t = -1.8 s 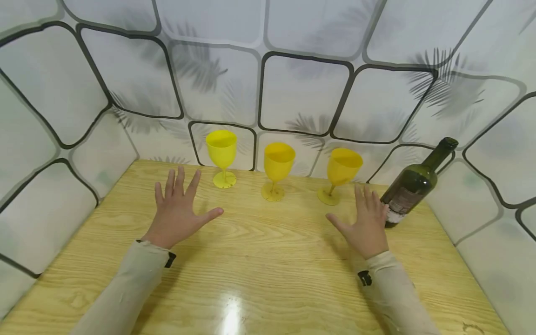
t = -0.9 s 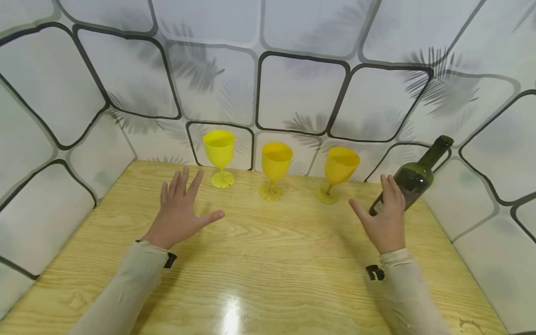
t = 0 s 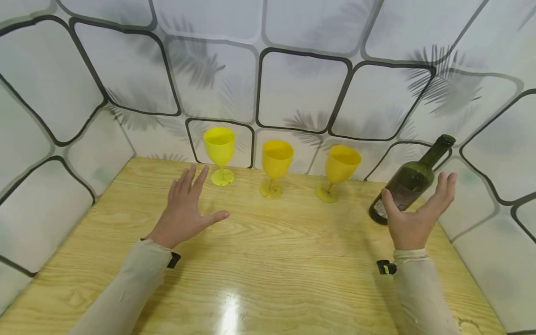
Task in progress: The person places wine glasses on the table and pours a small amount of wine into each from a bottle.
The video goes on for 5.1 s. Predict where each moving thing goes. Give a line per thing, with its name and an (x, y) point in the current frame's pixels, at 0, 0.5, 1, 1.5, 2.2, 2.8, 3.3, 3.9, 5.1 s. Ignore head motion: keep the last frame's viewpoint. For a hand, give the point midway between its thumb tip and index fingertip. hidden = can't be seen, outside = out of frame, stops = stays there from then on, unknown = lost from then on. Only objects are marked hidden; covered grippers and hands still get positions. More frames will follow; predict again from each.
bright yellow plastic wine glass: (220, 153) (220, 153) (220, 153) (220, 153) (220, 153) (220, 153) (221, 153) (219, 171) (224, 183)
right hand: (413, 181) (432, 184) (419, 186) (407, 184) (404, 185) (403, 186) (403, 186) (399, 189) (396, 194)

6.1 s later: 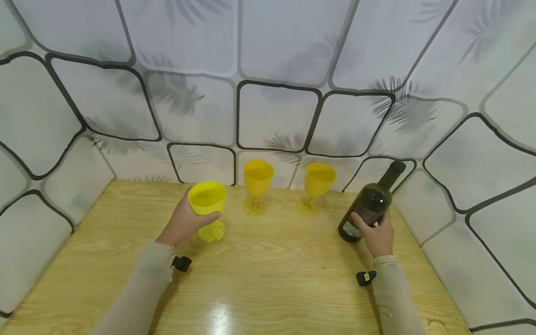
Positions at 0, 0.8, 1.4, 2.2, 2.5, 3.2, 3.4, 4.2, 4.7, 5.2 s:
bright yellow plastic wine glass: (209, 207) (221, 217) (230, 223) (235, 225) (235, 225) (236, 229) stops
dark green wine bottle: (369, 204) (354, 211) (331, 215) (327, 217) (314, 221) (310, 220) (310, 220) (311, 227) stops
left hand: (214, 199) (227, 211) (234, 217) (238, 214) (239, 212) (245, 222) stops
right hand: (362, 206) (347, 214) (324, 222) (320, 224) (307, 231) (304, 214) (299, 217) (304, 224) stops

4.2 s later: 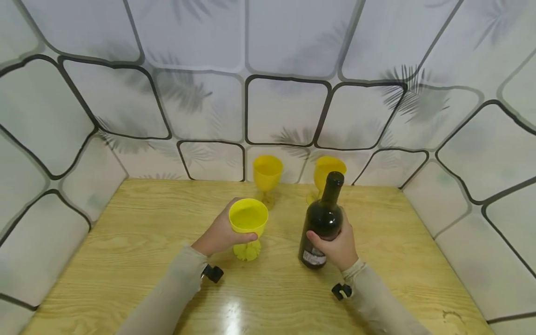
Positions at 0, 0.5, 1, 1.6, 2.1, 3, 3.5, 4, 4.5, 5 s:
dark green wine bottle: (322, 221) (324, 221) (324, 219) (322, 222) (323, 220) (317, 213) (313, 212) stops

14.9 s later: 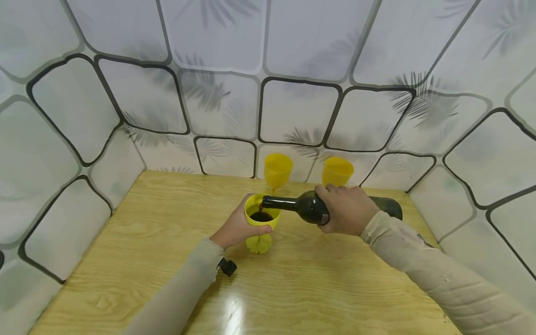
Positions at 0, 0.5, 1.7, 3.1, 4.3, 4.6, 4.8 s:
dark green wine bottle: (325, 207) (325, 208) (324, 208) (317, 216) (347, 212) (360, 212) (371, 213)
right hand: (321, 212) (321, 212) (320, 213) (313, 220) (341, 209) (355, 207) (365, 208)

